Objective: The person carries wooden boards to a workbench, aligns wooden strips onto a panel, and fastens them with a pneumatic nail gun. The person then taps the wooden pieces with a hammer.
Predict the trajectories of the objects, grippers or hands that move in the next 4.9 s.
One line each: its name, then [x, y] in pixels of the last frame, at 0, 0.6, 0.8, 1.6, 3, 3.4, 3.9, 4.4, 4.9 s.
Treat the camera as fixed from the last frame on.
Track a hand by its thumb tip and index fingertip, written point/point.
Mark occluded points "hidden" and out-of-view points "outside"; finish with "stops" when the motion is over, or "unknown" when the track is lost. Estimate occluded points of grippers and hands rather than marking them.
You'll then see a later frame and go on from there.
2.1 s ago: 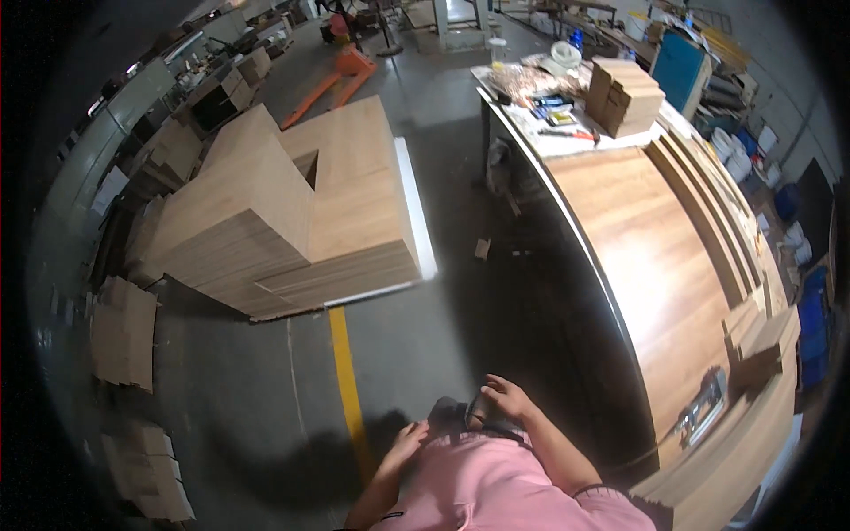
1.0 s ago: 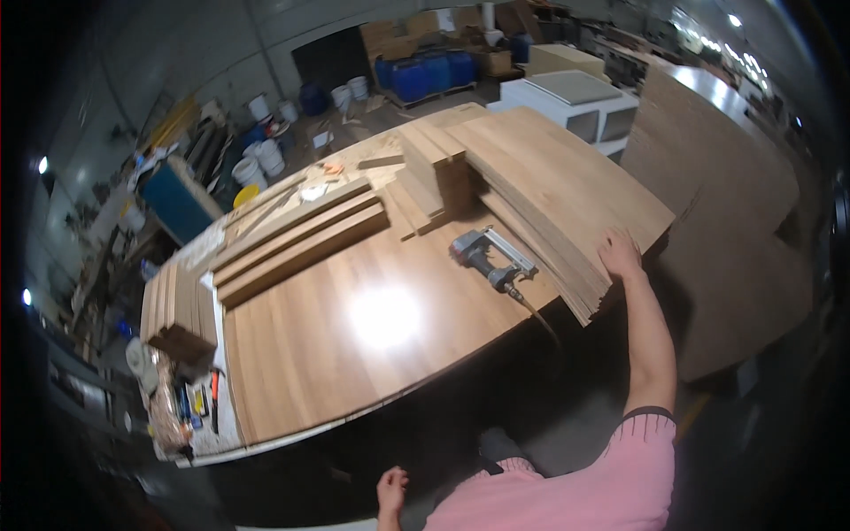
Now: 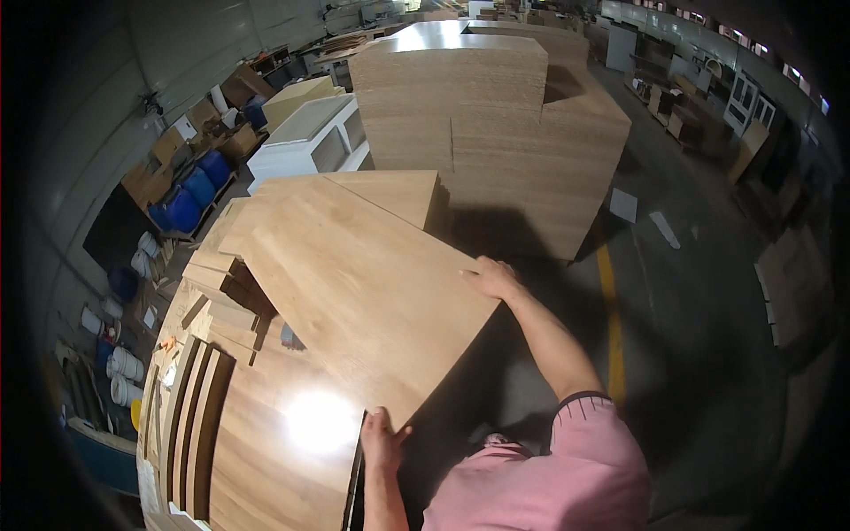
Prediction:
large wooden panel: [365, 292] [329, 356] [322, 382] [325, 491] stops
long wooden strip: [203, 427] [203, 427] [203, 427] [203, 427] [203, 427] [203, 427] [190, 424] [258, 458] [271, 468]
left hand: [374, 408]/[382, 411] [327, 490]/[338, 471] [310, 515]/[318, 497] outside outside outside outside [265, 516]/[244, 513] [257, 513]/[241, 506]
right hand: [465, 271]/[480, 257] [396, 462]/[395, 459] [378, 396]/[371, 403] [380, 455]/[385, 459] [361, 397]/[354, 372] [233, 402]/[222, 392] [188, 406]/[189, 401] [273, 428]/[258, 415] [291, 402]/[275, 384]

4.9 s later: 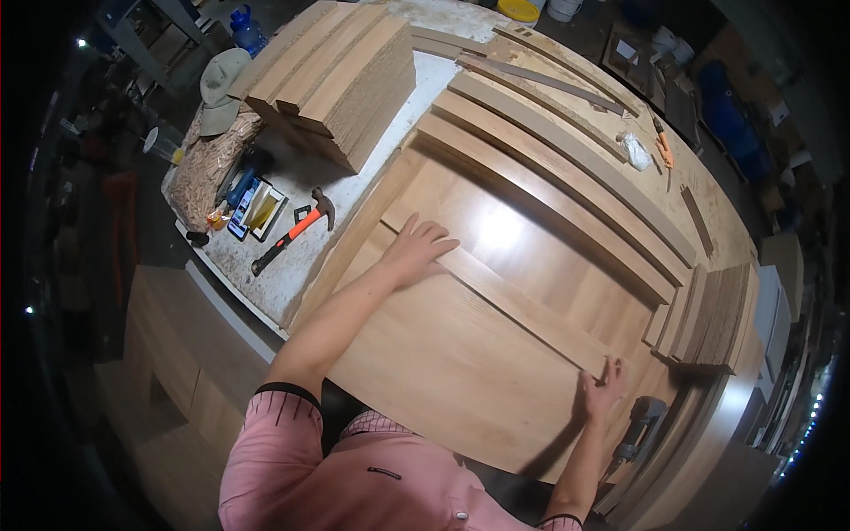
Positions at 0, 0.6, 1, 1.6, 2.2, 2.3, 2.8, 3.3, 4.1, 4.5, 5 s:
long wooden strip: [509, 300] [506, 281] [511, 288] [510, 288] [510, 302] [507, 307] [506, 321] [523, 318] [526, 319] [520, 327] [518, 321]
left hand: [444, 270]/[456, 241] [406, 240]/[411, 208] [400, 238]/[410, 212] [400, 240]/[411, 214] [394, 216]/[387, 197] [382, 217]/[377, 203] [384, 220]/[386, 191] [587, 374]/[603, 352] [585, 374]/[598, 351] [592, 377]/[604, 356] [595, 380]/[607, 359]
right hand: [587, 375]/[610, 358] [636, 363]/[646, 362] [628, 366]/[638, 359] [628, 361]/[634, 356] [633, 379]/[639, 378] [628, 378]/[635, 378] [614, 383]/[622, 383] [607, 383]/[613, 385] [606, 390]/[616, 389] [627, 413]/[658, 406] [621, 425]/[624, 414]

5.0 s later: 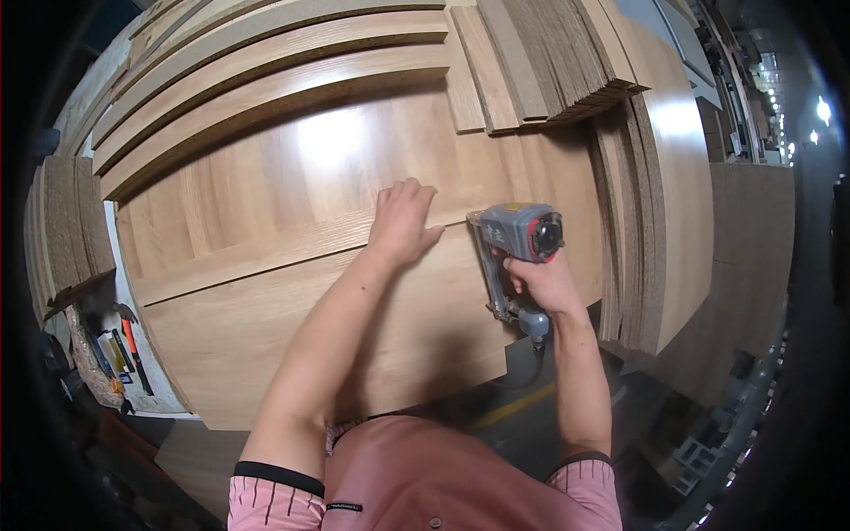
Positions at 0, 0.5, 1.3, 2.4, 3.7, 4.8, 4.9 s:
gray pneumatic nail gun: [515, 255] [509, 254] [465, 377] [162, 359] [148, 327] [188, 328] [188, 329]
left hand: [438, 226]/[432, 190] [440, 226]/[435, 193] [343, 246]/[335, 208] [159, 295]/[152, 266] [159, 295]/[151, 268] [205, 286]/[196, 255] [205, 286]/[195, 256]
right hand: [510, 263]/[505, 244] [507, 260]/[498, 243] [454, 382]/[460, 365] [175, 365]/[175, 352] [159, 330]/[160, 315] [197, 325]/[199, 311] [196, 321]/[199, 310]

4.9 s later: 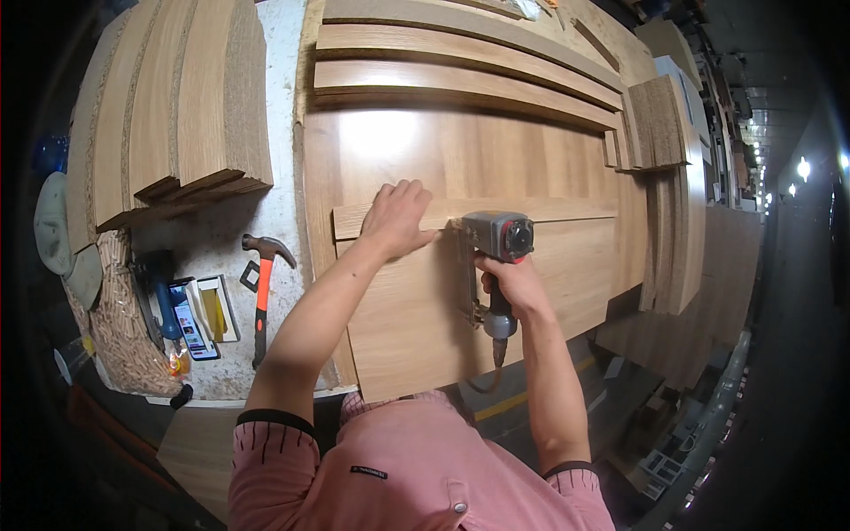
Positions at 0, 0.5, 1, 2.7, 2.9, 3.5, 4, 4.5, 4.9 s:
gray pneumatic nail gun: [494, 259] [552, 269] [552, 248] [590, 244] [609, 246] [609, 239] [606, 242] [546, 286] [547, 286]
left hand: [432, 231]/[423, 200] [456, 227]/[453, 195] [492, 224]/[487, 197] [525, 221]/[520, 195] [525, 222]/[520, 195] [522, 221]/[517, 195] [521, 220]/[516, 194] [477, 235]/[479, 207] [498, 343]/[494, 315]
right hand: [478, 256]/[477, 246] [540, 269]/[543, 260] [544, 249]/[541, 242] [587, 243]/[587, 238] [604, 243]/[605, 242] [605, 236]/[606, 232] [599, 243]/[600, 231] [530, 298]/[552, 257] [570, 287]/[545, 261]

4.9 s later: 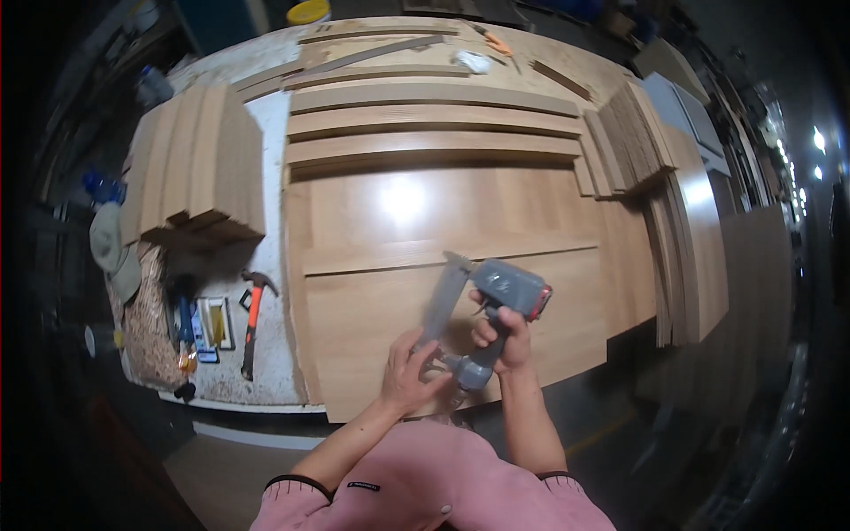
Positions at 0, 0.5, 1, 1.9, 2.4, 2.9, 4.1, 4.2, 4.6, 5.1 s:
gray pneumatic nail gun: [486, 313] [447, 306] [397, 326] [420, 324] [459, 319] stops
short wooden strip: [181, 154] [181, 154] [181, 154] [181, 154] [187, 157] [203, 228] [331, 324] stops
left hand: [447, 373]/[434, 342] [359, 401]/[341, 403] [281, 350]/[293, 308] [315, 296]/[302, 277] [202, 221]/[177, 199] [205, 305]/[193, 303] [347, 337]/[326, 309] [346, 338]/[327, 310] [343, 316]/[316, 293] [344, 304]/[314, 285]
right hand: [502, 310]/[482, 289] [494, 295]/[462, 276] [451, 309]/[419, 295] [425, 335]/[427, 296] [448, 341]/[448, 303] [450, 337]/[462, 299] [341, 303]/[341, 280] stops

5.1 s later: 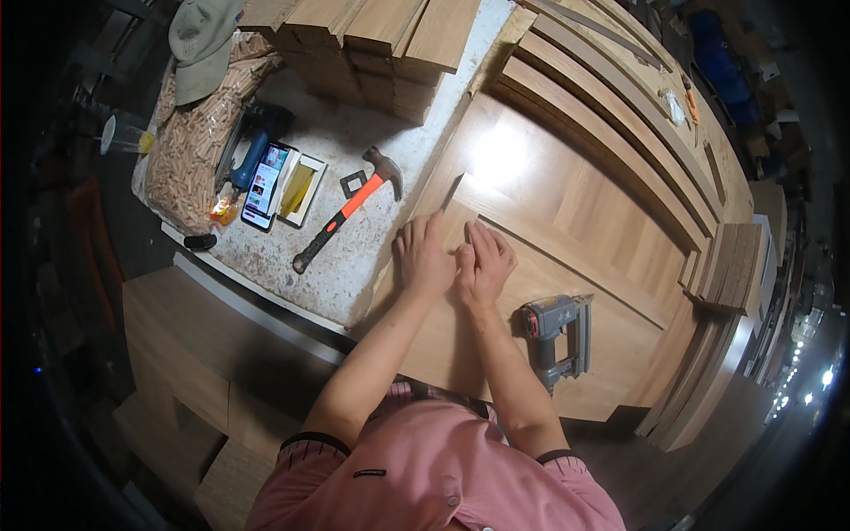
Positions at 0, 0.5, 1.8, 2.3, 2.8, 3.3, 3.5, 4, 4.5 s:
gray pneumatic nail gun: [556, 335] [557, 329] [521, 230] [521, 229] [527, 338] [459, 367] [444, 368] [444, 364] [452, 349]
short wooden strip: [432, 260] [429, 258] [442, 267] [441, 266] [435, 254] [442, 250] stops
left hand: [456, 247]/[438, 210] [464, 242]/[438, 210] [468, 251]/[441, 209] [463, 249]/[440, 209] [427, 318]/[399, 291] [414, 336]/[385, 322] stops
right hand: [466, 246]/[472, 223] [533, 342]/[572, 315] [527, 250]/[514, 211] [521, 256]/[515, 213] [531, 359]/[523, 336] [465, 384]/[454, 366] [450, 386]/[441, 366] [449, 382]/[439, 359] [447, 365]/[443, 334]

